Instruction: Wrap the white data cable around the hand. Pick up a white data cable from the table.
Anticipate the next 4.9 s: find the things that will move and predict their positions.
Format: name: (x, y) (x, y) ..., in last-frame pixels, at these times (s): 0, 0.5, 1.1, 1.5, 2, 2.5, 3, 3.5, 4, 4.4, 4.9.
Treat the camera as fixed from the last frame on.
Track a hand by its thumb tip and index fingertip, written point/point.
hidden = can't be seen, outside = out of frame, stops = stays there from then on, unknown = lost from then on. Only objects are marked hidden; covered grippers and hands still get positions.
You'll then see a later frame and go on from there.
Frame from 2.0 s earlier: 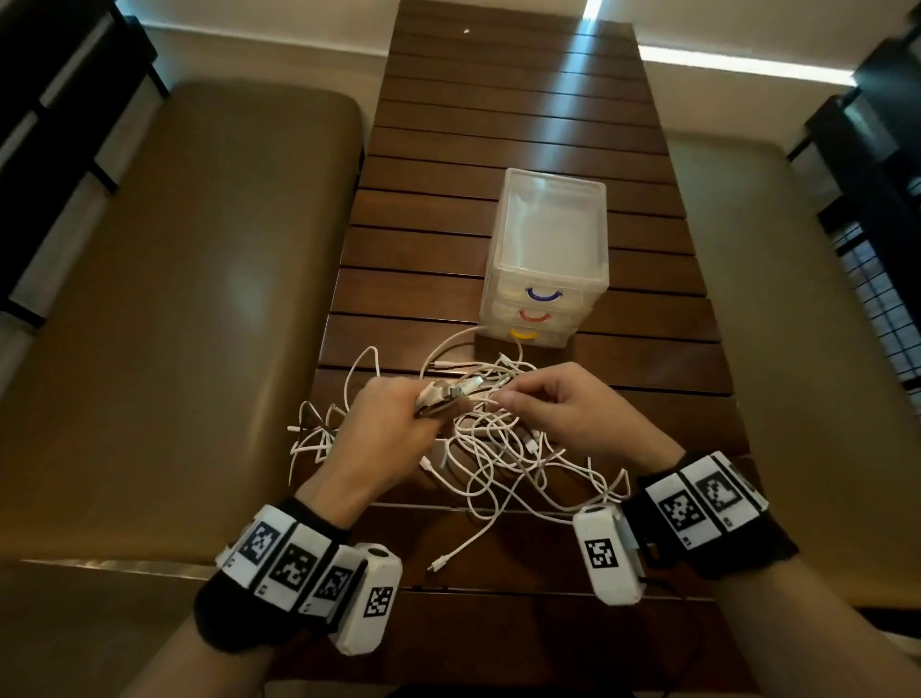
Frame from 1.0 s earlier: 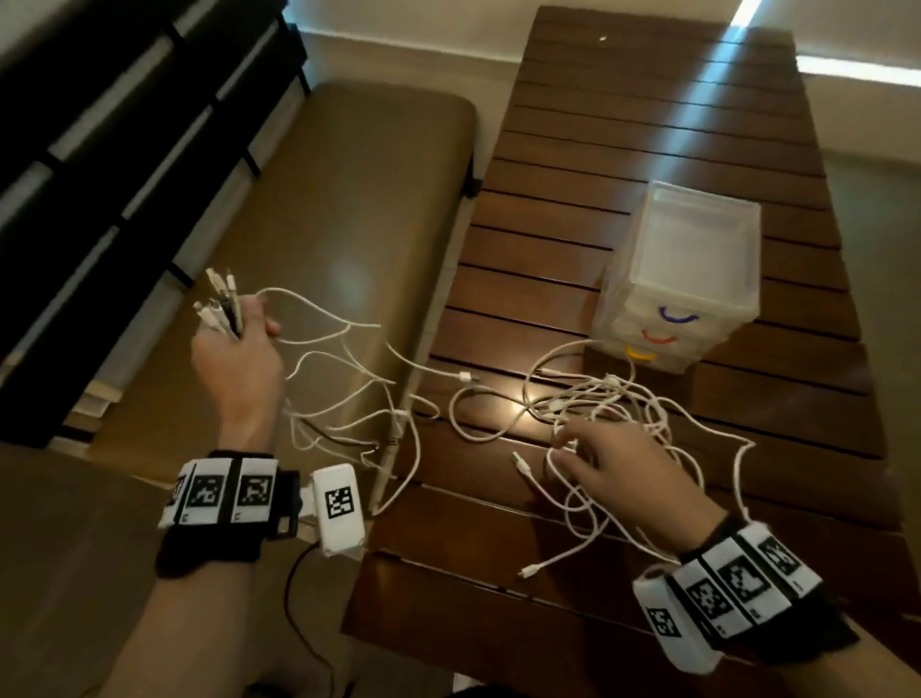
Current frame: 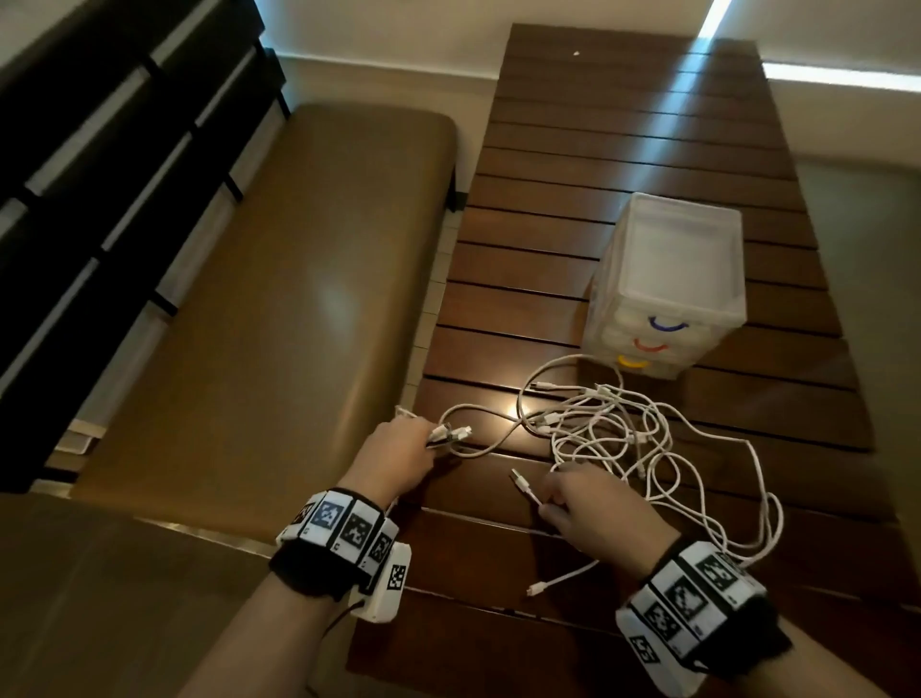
bundle of white data cables: (439, 433) (469, 434) (534, 419) (536, 420) (552, 420) (543, 412) (542, 425) (523, 427) (410, 352) (579, 430) (524, 381)
white data cable: (537, 501) (540, 515) (598, 433) (595, 455) (586, 455) (571, 443) (571, 455) (566, 449) (551, 436) (599, 436) (583, 416)
left hand: (442, 443)/(439, 446) (481, 441)/(474, 458) (580, 419)/(586, 436) (599, 430)/(596, 425) (584, 402)/(621, 433) (596, 413)/(535, 346) (599, 406)/(593, 415) (580, 418)/(603, 448) (434, 314)/(467, 398) (608, 421)/(633, 395) (540, 377)/(556, 388)
right hand: (535, 502)/(545, 495) (554, 513)/(551, 501) (593, 436)/(589, 442) (580, 455)/(561, 426) (572, 462)/(563, 469) (545, 470)/(517, 452) (534, 466)/(527, 478) (530, 469)/(506, 441) (560, 439)/(576, 473) (587, 436)/(598, 463) (590, 446)/(619, 486)

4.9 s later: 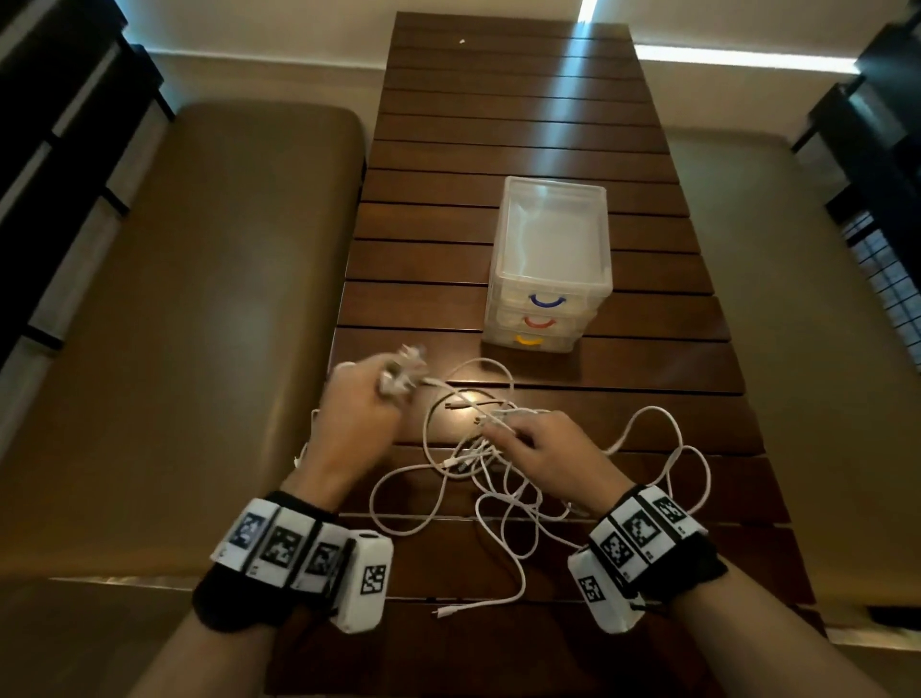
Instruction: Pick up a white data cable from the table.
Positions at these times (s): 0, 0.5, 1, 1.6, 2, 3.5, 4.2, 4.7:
bundle of white data cables: (401, 374) (447, 388) (429, 361) (479, 418) (424, 354) (330, 343) (437, 399) (408, 377)
white data cable: (463, 400) (485, 398) (472, 385) (498, 402) (482, 365) (434, 354) (467, 394) (461, 381)
left hand: (418, 367)/(432, 377) (440, 391)/(475, 334) (437, 352)/(441, 383) (462, 423)/(504, 367) (439, 348)/(459, 353) (352, 309)/(384, 350) (434, 399)/(466, 391) (404, 387)/(442, 334)
right hand: (479, 427)/(511, 461) (495, 403)/(508, 438) (499, 408)/(519, 449) (496, 402)/(502, 430) (497, 385)/(502, 429) (496, 361)/(522, 395) (470, 401)/(503, 439) (477, 410)/(505, 450)

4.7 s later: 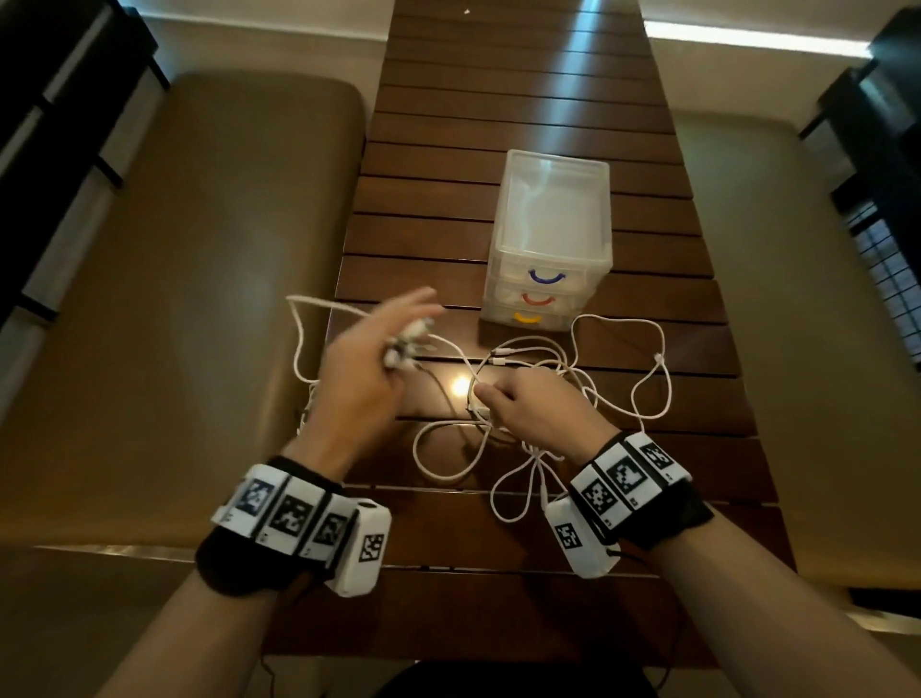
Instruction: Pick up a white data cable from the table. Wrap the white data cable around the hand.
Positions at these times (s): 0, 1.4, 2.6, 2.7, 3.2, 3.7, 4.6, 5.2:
bundle of white data cables: (404, 347) (386, 336) (304, 343) (244, 337) (244, 360) (331, 430) (384, 364) (393, 378)
white data cable: (458, 353) (443, 366) (363, 331) (293, 320) hidden hidden hidden hidden
white data cable: hidden hidden hidden hidden (460, 403) (475, 407) (493, 339) (432, 399)
left hand: (400, 357)/(439, 304) (399, 336)/(414, 357) (309, 340)/(332, 357) (251, 336)/(278, 344) (253, 357)/(270, 371) (310, 438)/(310, 438) (408, 340)/(442, 372) (427, 362)/(443, 405)
right hand: (473, 383)/(500, 423) (484, 385)/(511, 420) (455, 387)/(453, 389) (452, 404)/(450, 404) (454, 415)/(456, 420) (474, 408)/(478, 413) (487, 346)/(487, 358) (416, 407)/(409, 410)

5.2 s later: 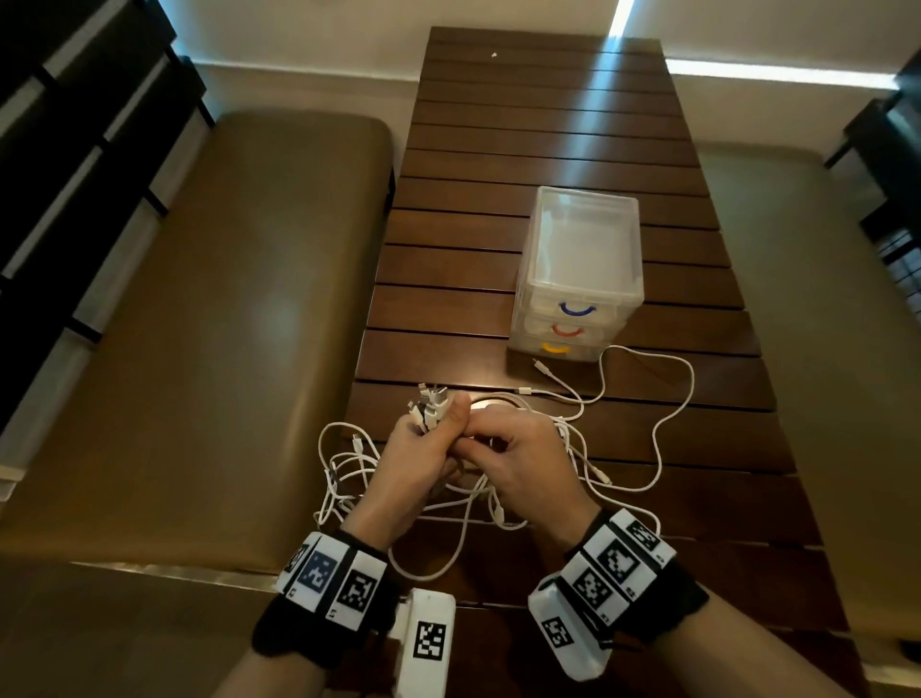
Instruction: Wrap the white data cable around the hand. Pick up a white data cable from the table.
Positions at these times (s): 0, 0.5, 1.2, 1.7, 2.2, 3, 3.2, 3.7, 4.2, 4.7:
bundle of white data cables: (430, 410) (326, 358) (506, 419) (370, 320) (496, 419) (505, 419) (444, 368) (494, 418) (369, 372) (234, 363)
white data cable: (468, 432) (452, 420) (524, 418) (457, 360) (525, 406) (526, 401) (501, 377) (518, 406) (444, 387) (276, 380)
left hand: (464, 395)/(479, 437) (350, 320)/(414, 346) (497, 424)/(498, 440) (391, 304)/(410, 327) (492, 423)/(509, 431) (508, 424)/(528, 413) (444, 363)/(465, 357) (481, 422)/(518, 370) (364, 379)/(377, 385) (226, 368)/(231, 382)
right hand: (451, 439)/(444, 441) (473, 434)/(512, 466) (505, 437)/(510, 446) (534, 422)/(550, 456) (516, 419)/(545, 451) (518, 399)/(530, 439) (527, 400)/(551, 441) (508, 412)/(506, 418) (501, 431)/(496, 432) (489, 454)/(487, 456)

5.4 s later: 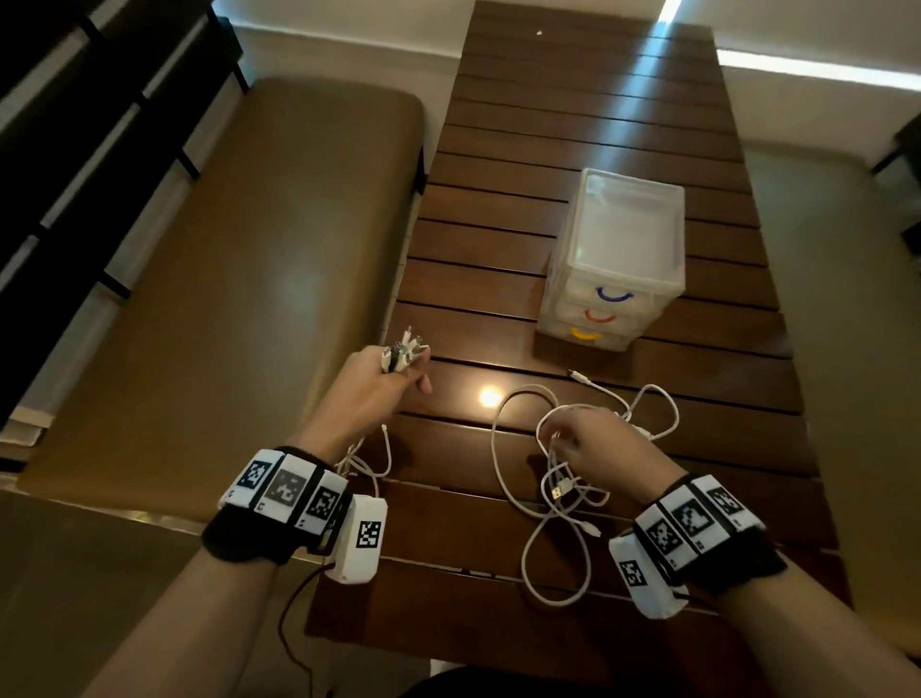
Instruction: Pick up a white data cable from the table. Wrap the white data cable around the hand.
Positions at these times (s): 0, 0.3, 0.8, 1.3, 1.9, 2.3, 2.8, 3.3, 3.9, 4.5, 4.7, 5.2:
bundle of white data cables: (403, 354) (449, 391) (470, 392) (453, 387) (414, 375) (390, 361) (391, 355) (498, 400) (359, 312) (519, 402) (517, 385) (435, 307)
white data cable: (558, 486) (558, 488) (541, 382) (500, 399) (470, 436) (491, 414) (514, 398) (513, 393) (484, 338) (547, 368) (541, 372) (513, 342)
left hand: (426, 346)/(427, 392) (470, 384)/(471, 421) (492, 385)/(498, 401) (492, 387)/(492, 405) (445, 357)/(483, 390) (423, 344)/(449, 379) (414, 342)/(429, 360) (512, 407)/(523, 378) (382, 287)/(397, 321) (533, 412)/(550, 357) (510, 378)/(520, 371) (436, 307)/(460, 297)
right hand: (551, 436)/(538, 440) (562, 484)/(552, 477) (530, 381)/(541, 377) (488, 366)/(465, 367) (476, 442)/(475, 430) (550, 387)/(558, 410) (605, 384)/(604, 371) (501, 415)/(494, 420) (588, 376)/(600, 374) (531, 383)/(536, 406) (523, 383)/(524, 396) (535, 377)/(555, 393)

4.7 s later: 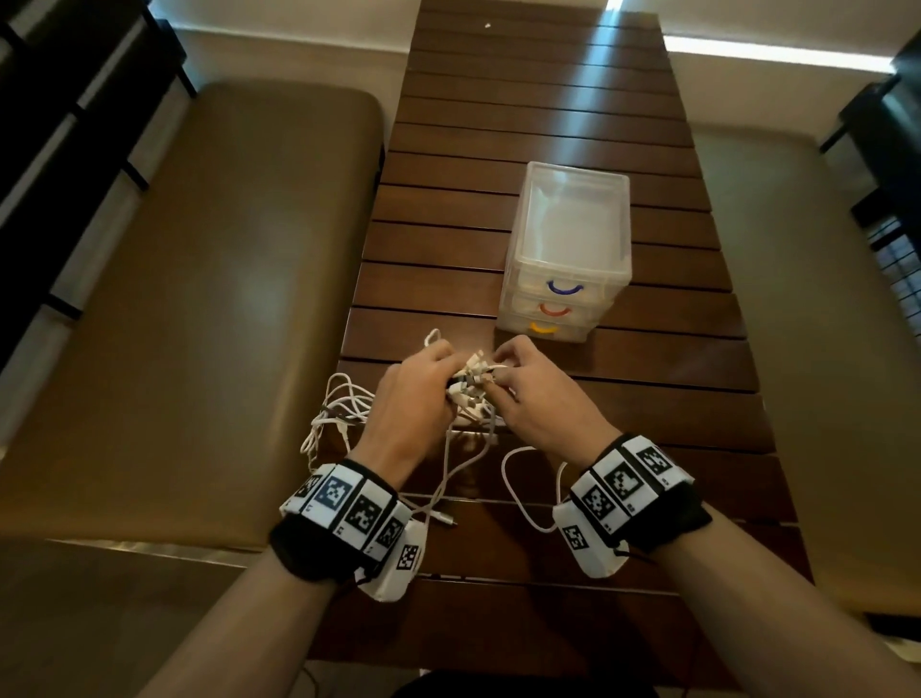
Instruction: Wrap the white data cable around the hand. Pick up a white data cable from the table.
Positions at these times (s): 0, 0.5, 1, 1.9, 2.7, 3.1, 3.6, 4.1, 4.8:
bundle of white data cables: (471, 386) (382, 313) (287, 294) (270, 293) (429, 313) (364, 267) (115, 255) (179, 326) (53, 283)
white data cable: (494, 371) (463, 344) (430, 332) (402, 296) (463, 306) (435, 304) (226, 270) hidden hidden
left hand: (464, 379)/(473, 371) (383, 312)/(407, 301) (310, 277)/(318, 283) (300, 261)/(325, 285) (426, 307)/(435, 305) (369, 265)/(393, 277) (140, 238)/(177, 257) (193, 304)/(209, 291) (77, 252)/(115, 264)
right hand: (477, 384)/(481, 395) (490, 376)/(511, 391) (530, 371)/(535, 394) (468, 335)/(473, 361) (471, 310)/(473, 311) (474, 357)/(478, 358) (503, 372)/(502, 359) (332, 503)/(346, 483) (271, 374)/(288, 401)

